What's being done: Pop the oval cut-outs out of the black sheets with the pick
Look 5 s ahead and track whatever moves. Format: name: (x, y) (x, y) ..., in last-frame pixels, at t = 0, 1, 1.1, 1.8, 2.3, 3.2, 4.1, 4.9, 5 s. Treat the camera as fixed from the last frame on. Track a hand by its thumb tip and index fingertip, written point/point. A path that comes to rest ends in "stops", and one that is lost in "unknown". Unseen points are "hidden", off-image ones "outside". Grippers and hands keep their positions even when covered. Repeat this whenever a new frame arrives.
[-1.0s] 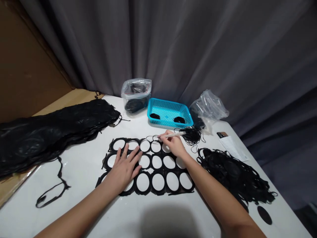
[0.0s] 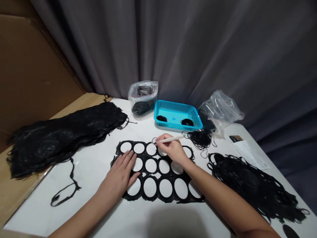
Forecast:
white pick tool: (170, 139) (146, 160) (157, 133) (145, 135) (135, 147) (148, 119) (132, 175) (148, 163) (149, 163)
left hand: (140, 172)/(138, 155) (138, 170)/(138, 157) (138, 171)/(138, 157) (131, 170)/(127, 158) (129, 170)/(127, 158) (126, 172)/(123, 160) (126, 195)/(124, 178) (138, 196)/(137, 178) (137, 195)/(137, 178)
right hand: (158, 142)/(158, 145) (144, 148)/(143, 151) (153, 134)/(152, 138) (134, 141)/(136, 144) (126, 153)/(126, 157) (142, 122)/(142, 126) (123, 178)/(121, 183) (138, 171)/(138, 175) (137, 171)/(138, 175)

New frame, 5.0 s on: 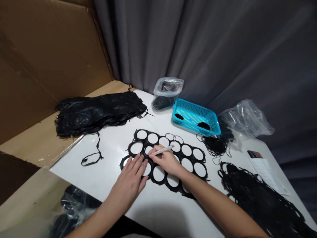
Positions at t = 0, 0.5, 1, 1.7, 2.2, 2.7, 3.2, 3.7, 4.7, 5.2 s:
white pick tool: (162, 151) (156, 174) (187, 133) (180, 113) (176, 156) (174, 157) (170, 166) (198, 144) (206, 155) (174, 165)
small bunch of thin black rings: hidden hidden (171, 135) (161, 116) hidden hidden hidden (179, 141) (191, 153) (166, 155)
left hand: (147, 175)/(149, 161) (147, 175)/(149, 161) (140, 175)/(144, 162) (155, 168)/(158, 153) (155, 173)/(162, 162) (155, 174)/(163, 162) (155, 174)/(161, 162) (155, 173)/(161, 163) (163, 184)/(171, 178) (157, 174)/(162, 163)
right hand: (151, 155)/(151, 159) (149, 158)/(147, 161) (176, 133)/(175, 136) (165, 115)/(169, 118) (164, 159)/(165, 163) (163, 159)/(163, 162) (164, 158)/(161, 159) (184, 143)/(185, 147) (193, 153)/(193, 158) (169, 162)/(168, 165)

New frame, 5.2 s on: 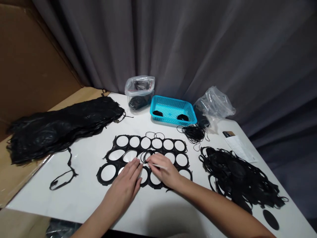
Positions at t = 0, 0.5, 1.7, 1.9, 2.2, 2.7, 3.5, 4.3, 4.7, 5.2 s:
white pick tool: (156, 165) (209, 130) (168, 158) (161, 179) (193, 132) (192, 148) (184, 159) (217, 148) (213, 168) (214, 175)
small bunch of thin black rings: (147, 157) (186, 127) hidden hidden (183, 129) (180, 151) hidden (198, 145) (193, 170) (190, 176)
left hand: (141, 178)/(144, 166) (142, 176)/(144, 167) (151, 177)/(156, 165) (150, 177)/(155, 165) (150, 177)/(155, 165) (163, 177)/(170, 163) (164, 190)/(173, 176) (165, 189)/(175, 180) (167, 214)/(182, 203) (150, 206)/(162, 198)
right hand: (150, 163)/(150, 167) (195, 123)/(200, 128) (158, 161)/(159, 165) (155, 166)/(152, 169) (186, 131)/(184, 134) (180, 149)/(182, 152) (172, 162)/(172, 165) (199, 145)/(199, 147) (195, 168)/(196, 172) (192, 174)/(191, 177)

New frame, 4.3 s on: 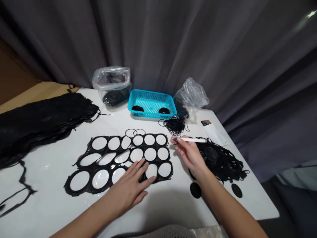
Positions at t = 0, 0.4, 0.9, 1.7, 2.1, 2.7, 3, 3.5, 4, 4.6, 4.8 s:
white pick tool: (192, 140) (189, 160) (190, 166) (172, 172) (195, 155) (154, 180) (151, 186) (150, 153) (133, 183) (130, 203) (145, 140)
small bunch of thin black rings: (175, 139) (171, 165) (169, 171) (154, 173) (181, 152) (154, 167) (140, 175) (136, 162) (137, 153) (138, 143) (138, 140)
left hand: (145, 188)/(156, 177) (146, 215)/(161, 200) (130, 210)/(142, 199) (143, 213)/(151, 200) (132, 213)/(143, 198) (130, 213)/(141, 198) (130, 212)/(141, 198) (125, 218)/(136, 204) (115, 220)/(124, 202) (114, 219)/(124, 204) (113, 222)/(123, 206)
right hand: (176, 139)/(177, 141) (173, 163)/(175, 166) (170, 169)/(170, 172) (156, 175)/(158, 178) (181, 152)/(184, 155) (140, 184)/(141, 190) (138, 191)/(136, 197) (141, 158)/(143, 162) (121, 190)/(122, 197) (125, 181)/(123, 185) (141, 142)/(140, 145)

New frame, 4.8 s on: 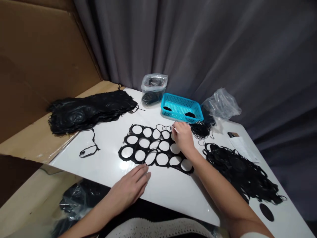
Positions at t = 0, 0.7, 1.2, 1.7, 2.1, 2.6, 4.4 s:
white pick tool: (175, 130) (149, 152) (149, 153) (146, 178) (147, 136) (137, 152) (218, 125)
small bunch of thin black rings: (169, 129) (139, 167) (140, 168) (138, 166) (135, 142) (125, 156) (208, 124)
left hand: (144, 182)/(152, 175) (135, 177)/(138, 166) (134, 177)/(138, 166) (134, 176)/(138, 166) (130, 177)/(133, 165) (126, 178)/(130, 168) unknown
right hand: (171, 130)/(170, 133) (139, 160)/(143, 162) (139, 160)/(142, 163) (141, 164)/(138, 166) (139, 140)/(142, 143) (127, 158)/(129, 161) (209, 124)/(212, 126)

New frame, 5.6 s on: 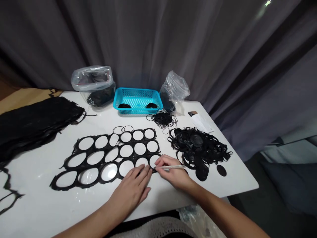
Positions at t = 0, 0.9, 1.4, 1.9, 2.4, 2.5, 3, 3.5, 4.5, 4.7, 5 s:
white pick tool: (170, 167) (180, 134) (165, 147) (179, 120) (160, 133) (160, 133) (155, 146) (154, 128) (164, 114) (159, 124) (150, 149)
left hand: (149, 184)/(153, 171) (149, 181)/(154, 167) (150, 173)/(154, 161) (148, 175)/(155, 163) (150, 160)/(151, 150) (150, 160)/(151, 150) (150, 160)/(151, 150) (142, 157)/(143, 148) (138, 160)/(141, 149) (136, 163)/(139, 153) (133, 173)/(137, 158)
right hand: (157, 167)/(160, 170) (169, 135)/(169, 138) (154, 151)/(154, 154) (170, 120)/(170, 123) (151, 137)/(152, 140) (151, 137)/(152, 139) (153, 138)/(152, 140) (144, 133)/(148, 136) (160, 115)/(159, 118) (153, 125)/(156, 129) (139, 154)/(143, 157)

